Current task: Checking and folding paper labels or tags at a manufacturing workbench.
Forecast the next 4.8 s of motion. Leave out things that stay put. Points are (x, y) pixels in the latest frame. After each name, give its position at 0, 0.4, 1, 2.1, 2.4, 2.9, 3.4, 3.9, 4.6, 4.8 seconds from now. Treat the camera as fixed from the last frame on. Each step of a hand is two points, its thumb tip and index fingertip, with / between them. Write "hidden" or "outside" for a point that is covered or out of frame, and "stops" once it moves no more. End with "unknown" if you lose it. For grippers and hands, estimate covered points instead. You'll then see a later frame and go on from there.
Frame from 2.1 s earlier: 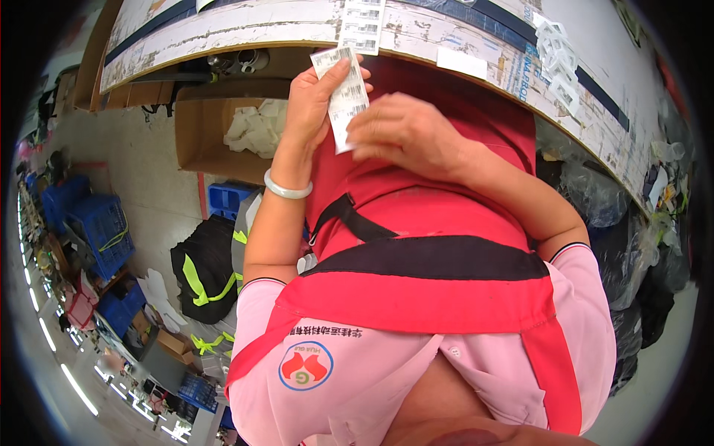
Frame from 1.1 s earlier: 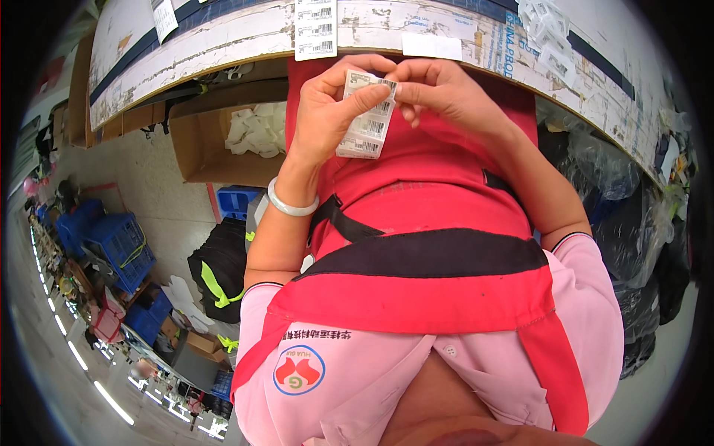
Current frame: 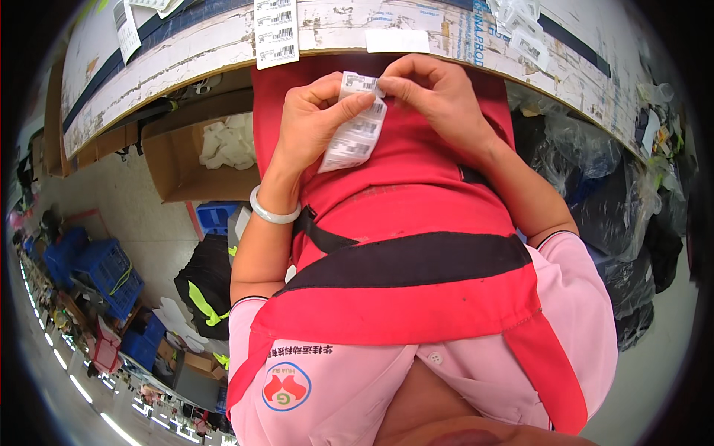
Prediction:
white label backing strip: (354, 128) (335, 119) (326, 122) (329, 116) (332, 116) (334, 116) hidden hidden (334, 119) (340, 113)
barcode sticker: (360, 84) (360, 72) (346, 84) (394, 37) (391, 37) (390, 37) (390, 37) (390, 36) (495, 30) (520, 46)
left hand: (371, 97)/(371, 95) (338, 100)/(342, 99) (324, 99)/(331, 98) (321, 86)/(329, 82) (324, 87)/(332, 86) (328, 87)/(336, 87) unknown
right hand: (388, 83)/(384, 82) (398, 82)/(390, 68) (370, 87)/(366, 78) (414, 30)/(415, 37) (409, 31)/(412, 38) (407, 29)/(411, 38) (408, 30)/(412, 39) (408, 29)/(413, 38) (501, 34)/(497, 40) (524, 46)/(527, 52)

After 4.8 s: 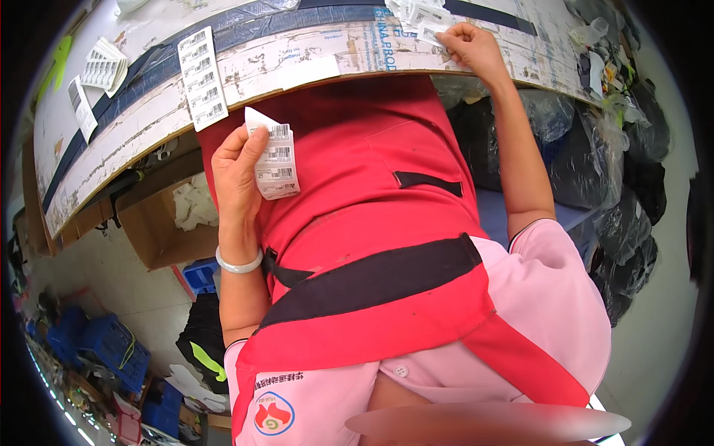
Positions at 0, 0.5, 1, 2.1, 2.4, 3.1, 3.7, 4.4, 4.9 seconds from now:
white label backing strip: (274, 155) (280, 154) (279, 156) (285, 154) (285, 154) (287, 152) (278, 152) (292, 162) (286, 160)
barcode sticker: (276, 133) (283, 128) (278, 146) (303, 70) (302, 71) (305, 69) (442, 22) hidden hidden
barcode sticker: hidden hidden hidden (284, 151) (284, 151) (287, 150) (276, 148) (276, 138) (307, 70)
left hand: (260, 132)/(267, 126) (269, 128)/(276, 126) (261, 117)/(277, 121) (262, 116)/(278, 123) (263, 116)/(278, 123) (265, 115)/(280, 122) (243, 114)/(264, 115) (285, 145)/(285, 127) (256, 120)/(286, 128)
right hand: (436, 35)/(442, 40) (391, 46)/(390, 44) (297, 140)/(299, 134) (316, 58)/(323, 63) (317, 57)/(323, 62) (321, 55)/(326, 63) (447, 24)/(460, 29) (298, 136)/(300, 139) (322, 63)/(324, 65)

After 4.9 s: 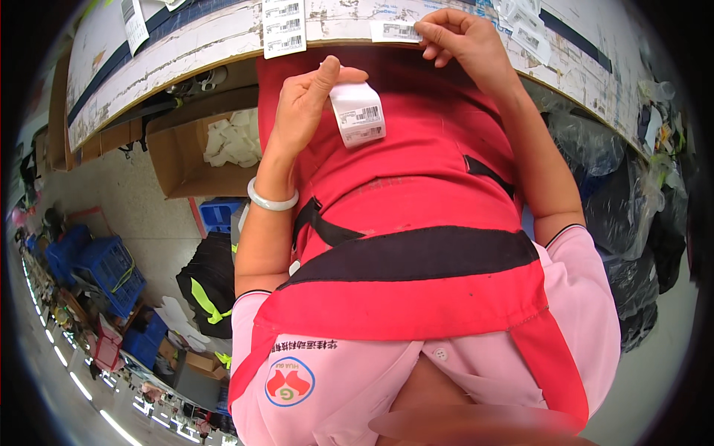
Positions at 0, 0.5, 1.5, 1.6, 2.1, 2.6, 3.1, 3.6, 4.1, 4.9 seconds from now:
white label backing strip: (357, 111) (361, 112) (365, 112) (366, 111) (356, 97) (369, 100) (370, 100) (360, 104) stops
barcode sticker: (399, 30) (393, 29) (391, 29) (393, 29) (521, 38) hidden hidden hidden hidden hidden
barcode sticker: (359, 115) (362, 112) (366, 111) (368, 111) (360, 110) (363, 82) (377, 83) (394, 29) stops
left hand: (337, 61)/(362, 79) (343, 63)/(365, 78) (348, 64)/(367, 78) (348, 62)/(368, 75) (347, 88)/(357, 71) (362, 91)/(366, 70) (358, 87)/(370, 89) (344, 72)/(363, 84) stops
right hand: (418, 28)/(416, 31) (416, 23)/(416, 29) (410, 22)/(413, 30) (412, 22)/(416, 31) (528, 42)/(535, 42) (387, 97)/(384, 100) (395, 67)/(391, 66) (412, 21)/(415, 29) unknown

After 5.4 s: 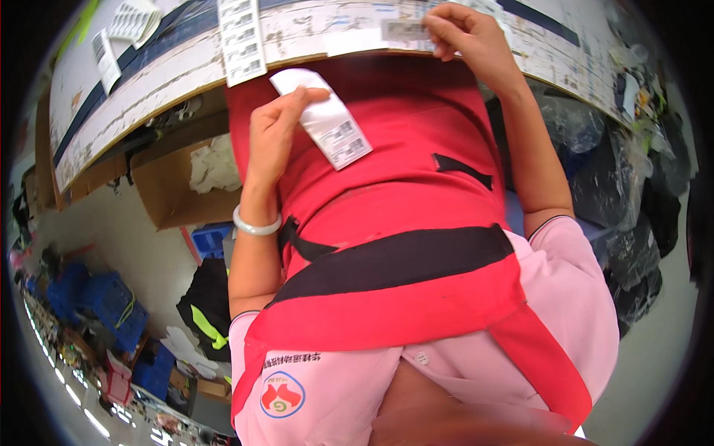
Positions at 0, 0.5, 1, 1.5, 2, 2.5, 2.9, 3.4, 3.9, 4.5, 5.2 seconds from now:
white label backing strip: (324, 117) (326, 106) (314, 92) (313, 95) (312, 94) (314, 94) (315, 94) (312, 91) (309, 87) (308, 86) (305, 94)
barcode sticker: (338, 135) (343, 120) (323, 111) (355, 37) (352, 39) (350, 38) (349, 39) (492, 27) hidden hidden hidden
barcode sticker: (349, 152) (355, 140) (340, 128) (333, 138) (334, 138) (334, 139) (335, 140) (341, 134) (346, 120) (341, 103) (353, 39)
left hand: (302, 92)/(324, 94) (331, 113)/(333, 93) (334, 117)/(336, 103) (310, 97)/(330, 103) (314, 100)/(332, 102) unknown
right hand: (432, 20)/(432, 29) (441, 45)/(443, 43) (348, 96)/(346, 94) (375, 27)/(377, 33) (369, 29)/(373, 35) (368, 29)/(371, 35) (368, 28)/(373, 36) (507, 26)/(507, 31) (374, 113)/(371, 108) (360, 88)/(358, 85) (374, 27)/(376, 34)

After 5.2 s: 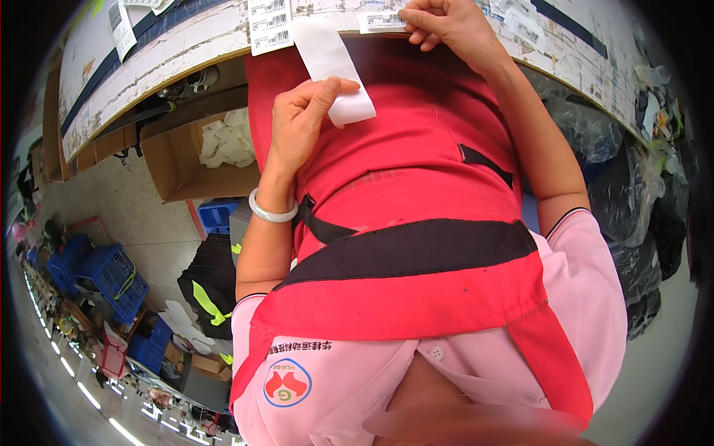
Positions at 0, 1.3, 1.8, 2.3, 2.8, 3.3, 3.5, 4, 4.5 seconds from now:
white label backing strip: (332, 71) (338, 72) (338, 71) (341, 74) (348, 82) (362, 86) (352, 91) (232, 140) hidden
barcode sticker: (384, 21) (381, 21) (381, 20) (477, 14) (383, 90) (405, 81) (511, 14) hidden hidden
strip of barcode labels: (270, 23) (270, 23) (270, 23) (270, 23) (270, 23) (270, 23) (270, 23) (270, 23) (251, 15)
left hand: (335, 81)/(355, 90) (342, 83)/(359, 91) (341, 84)/(360, 91) (340, 89)/(359, 94) (357, 98)/(361, 91) (370, 103)/(374, 98) (361, 110)/(369, 107) (219, 135)/(223, 125) (231, 134)/(227, 128)
right hand: (407, 12)/(408, 19) (403, 11)/(406, 19) (405, 10)/(408, 19) (504, 15)/(495, 20) (417, 63)/(408, 69) (427, 76)/(421, 72) (530, 23)/(527, 20) (355, 47)/(348, 10) (288, 42)/(288, 35)

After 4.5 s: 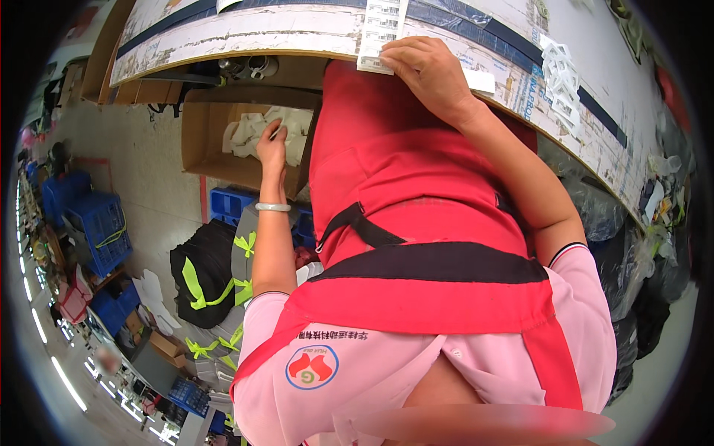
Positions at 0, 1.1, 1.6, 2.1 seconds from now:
strip of barcode labels: (380, 31) (407, 137) (414, 132) (420, 133)
left hand: (284, 128)/(280, 121) (417, 108)/(421, 105) (425, 108)/(429, 96) (437, 115)/(437, 109)
right hand: (388, 66)/(389, 60) (441, 102)/(429, 101) (436, 114)/(425, 117) (461, 95)/(450, 101)

